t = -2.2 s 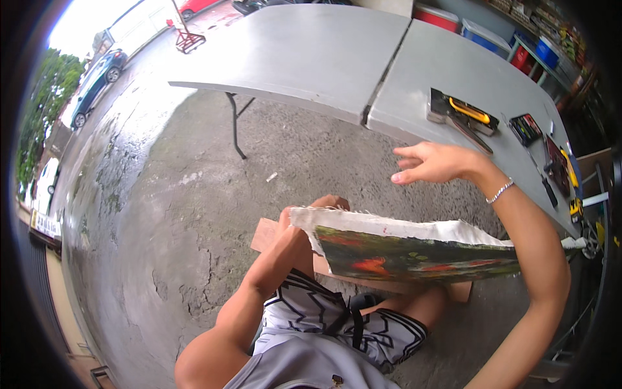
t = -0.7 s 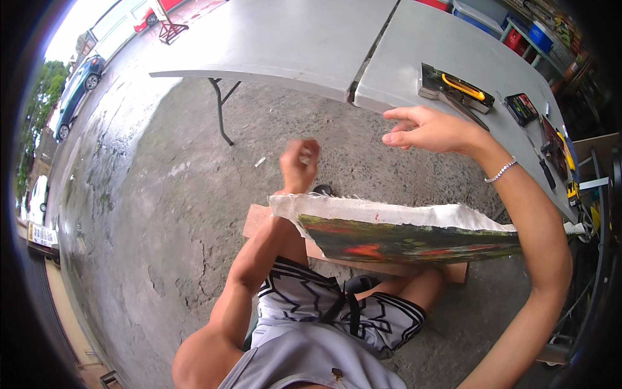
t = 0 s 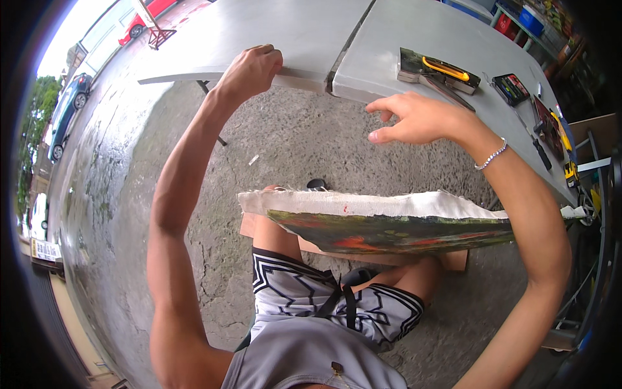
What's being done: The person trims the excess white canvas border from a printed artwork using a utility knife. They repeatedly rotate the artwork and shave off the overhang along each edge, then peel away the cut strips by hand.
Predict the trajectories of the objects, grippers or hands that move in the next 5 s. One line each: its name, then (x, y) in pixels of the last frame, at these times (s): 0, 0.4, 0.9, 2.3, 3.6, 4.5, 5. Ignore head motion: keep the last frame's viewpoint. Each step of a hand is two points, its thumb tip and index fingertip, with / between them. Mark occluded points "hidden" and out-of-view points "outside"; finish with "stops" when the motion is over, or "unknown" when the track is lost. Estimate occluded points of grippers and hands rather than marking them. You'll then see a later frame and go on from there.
left hand: (275, 64)/(275, 64) (272, 67)/(272, 64) (274, 67)/(275, 67) (272, 67)/(270, 65) (355, 109)/(362, 117) (325, 154)/(339, 148) (357, 195)/(356, 187)
right hand: (373, 140)/(373, 109) (373, 139)/(372, 106) (375, 137)/(374, 104) (375, 141)/(371, 104) (364, 126)/(357, 113) (377, 99)/(380, 97) (378, 98)/(382, 96)

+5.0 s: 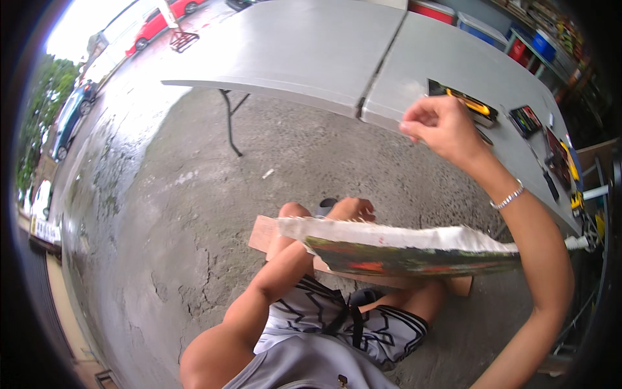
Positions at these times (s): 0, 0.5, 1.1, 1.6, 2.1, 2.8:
left hand: (371, 218)/(370, 210) (374, 229)/(372, 221) (373, 231)/(373, 220) (368, 231)/(366, 223) (355, 237)/(352, 229) (329, 244)/(320, 234)
right hand: (404, 128)/(408, 126) (413, 153)/(417, 149) (407, 146)/(407, 141) (406, 128)/(410, 137) (406, 119)/(425, 142) (412, 158)/(411, 151)

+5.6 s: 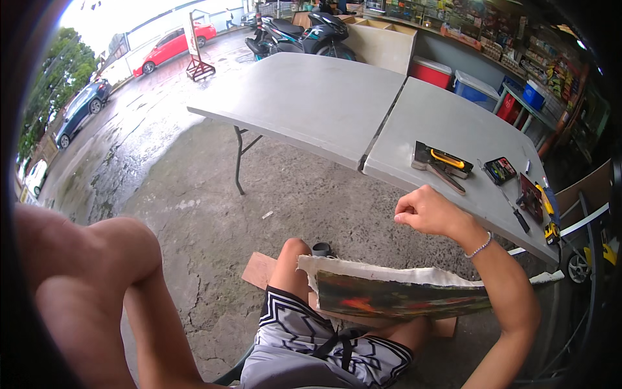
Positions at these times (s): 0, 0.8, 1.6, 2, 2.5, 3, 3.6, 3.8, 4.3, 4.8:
koi painting on canvas with white border: (398, 294) (400, 295) (399, 294) (401, 292) (407, 290) (407, 290) (403, 285) (401, 278) (403, 283) (401, 283)
left hand: (150, 367)/(65, 295) (350, 286)/(353, 263) (360, 274)/(361, 259) (413, 269)/(398, 257) (407, 257)/(395, 251) (408, 258)/(393, 251) (408, 249)/(394, 241) (406, 242)/(399, 236) (410, 246)/(397, 240) (413, 245)/(396, 242)
right hand: (396, 219)/(403, 217) (397, 212)/(407, 209) (416, 272)/(421, 263) (420, 260)/(422, 257) (424, 256)/(426, 251) (424, 256)/(427, 253) (425, 248)/(427, 247) (428, 236)/(426, 239) (419, 247)/(417, 247) (419, 246)/(421, 244)

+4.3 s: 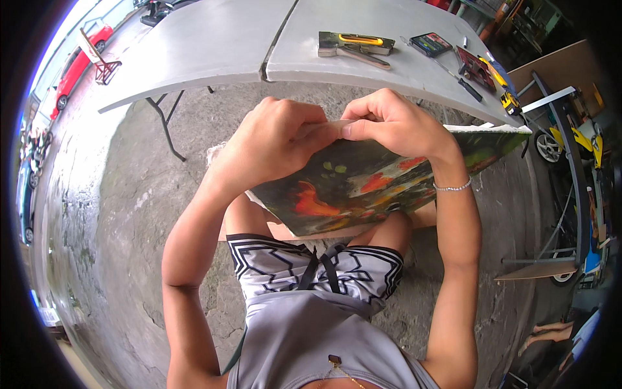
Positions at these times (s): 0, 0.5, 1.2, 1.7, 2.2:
koi painting on canvas with white border: (355, 182) (351, 182) (355, 185) (341, 194) (339, 204)
left hand: (329, 133)/(315, 133) (332, 131)/(311, 134) (335, 149)/(314, 151) (350, 193)/(346, 196) (364, 204)/(344, 211)
right hand: (345, 132)/(346, 134) (342, 131)/(346, 129) (345, 149)/(349, 145) (361, 183)/(364, 181) (369, 68)/(367, 44)

